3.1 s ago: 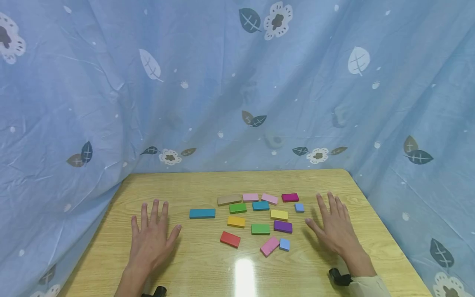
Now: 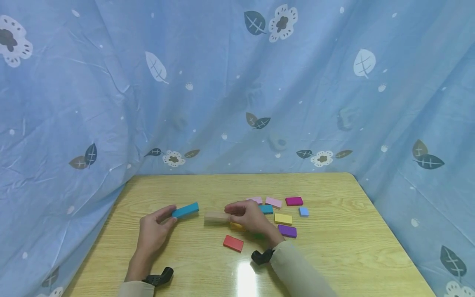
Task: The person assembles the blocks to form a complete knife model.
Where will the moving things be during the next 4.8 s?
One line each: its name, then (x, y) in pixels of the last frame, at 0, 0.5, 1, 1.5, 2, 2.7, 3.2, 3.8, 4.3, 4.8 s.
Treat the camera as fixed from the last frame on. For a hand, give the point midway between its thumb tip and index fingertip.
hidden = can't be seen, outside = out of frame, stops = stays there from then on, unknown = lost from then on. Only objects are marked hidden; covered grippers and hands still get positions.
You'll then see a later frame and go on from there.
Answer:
long blue block: (186, 210) (187, 215) (201, 218) (207, 217) stops
long natural wood block: (217, 217) (217, 218) (231, 219) stops
orange block: (236, 225) hidden hidden hidden hidden hidden hidden (259, 225) (260, 224) (257, 217)
left hand: (175, 214) (178, 216) (193, 218) (199, 217) (199, 217) unknown
right hand: (226, 215) (226, 216) (240, 218) (242, 217) (241, 216) (240, 217) (249, 217) (264, 225) (265, 225) (262, 218)

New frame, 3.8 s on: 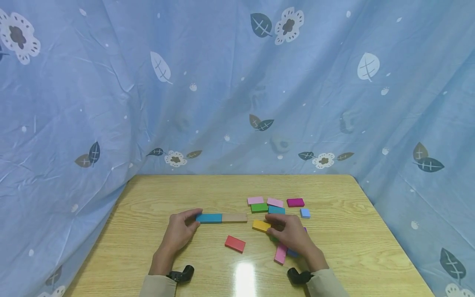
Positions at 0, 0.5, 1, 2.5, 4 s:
orange block: (261, 226) (262, 225) (259, 218) (256, 219) (256, 218)
right hand: (266, 226) (267, 226) (264, 219) (261, 219) (290, 212)

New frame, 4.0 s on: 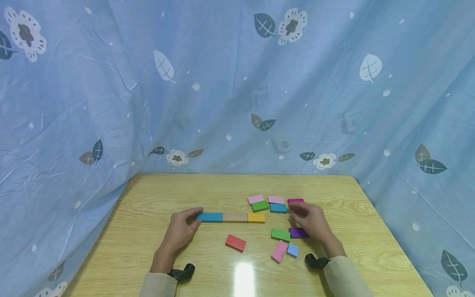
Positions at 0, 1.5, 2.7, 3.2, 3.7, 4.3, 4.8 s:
short blue block: (278, 208) (277, 211) (273, 218) stops
right hand: (291, 212) (284, 213) (279, 219) (280, 219) (313, 217) (320, 223) (318, 224)

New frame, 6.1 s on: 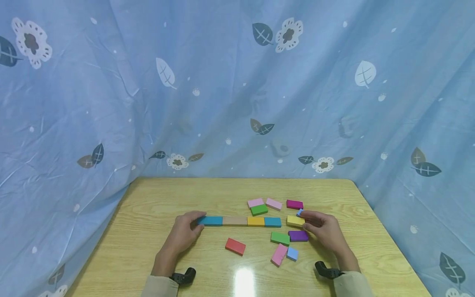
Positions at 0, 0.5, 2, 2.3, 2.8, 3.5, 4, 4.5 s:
right hand: (304, 221) (298, 222) (297, 221) (302, 223) (299, 223) (304, 228) (304, 234) (306, 232)

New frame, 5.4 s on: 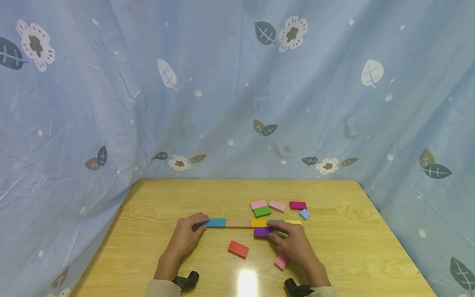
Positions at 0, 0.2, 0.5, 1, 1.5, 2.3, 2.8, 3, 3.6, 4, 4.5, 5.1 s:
green block: (283, 241) (283, 241) (283, 241) hidden hidden (284, 241) (287, 239) (288, 239) (267, 234) (247, 232) stops
right hand: (270, 232) (269, 232) (265, 235) (264, 234) (274, 233) (291, 240) (294, 239) (295, 239) (275, 233) (255, 231) (250, 231) (250, 233)

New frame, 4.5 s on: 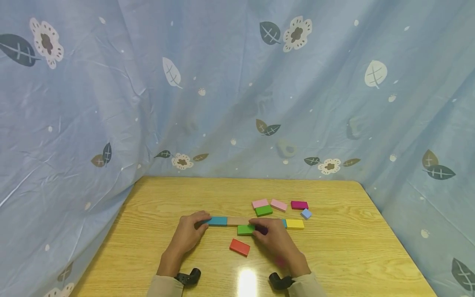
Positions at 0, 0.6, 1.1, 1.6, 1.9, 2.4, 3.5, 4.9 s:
right hand: (252, 229) (252, 232) (256, 231) (251, 232) (250, 233) (255, 231) (268, 241) (248, 250)

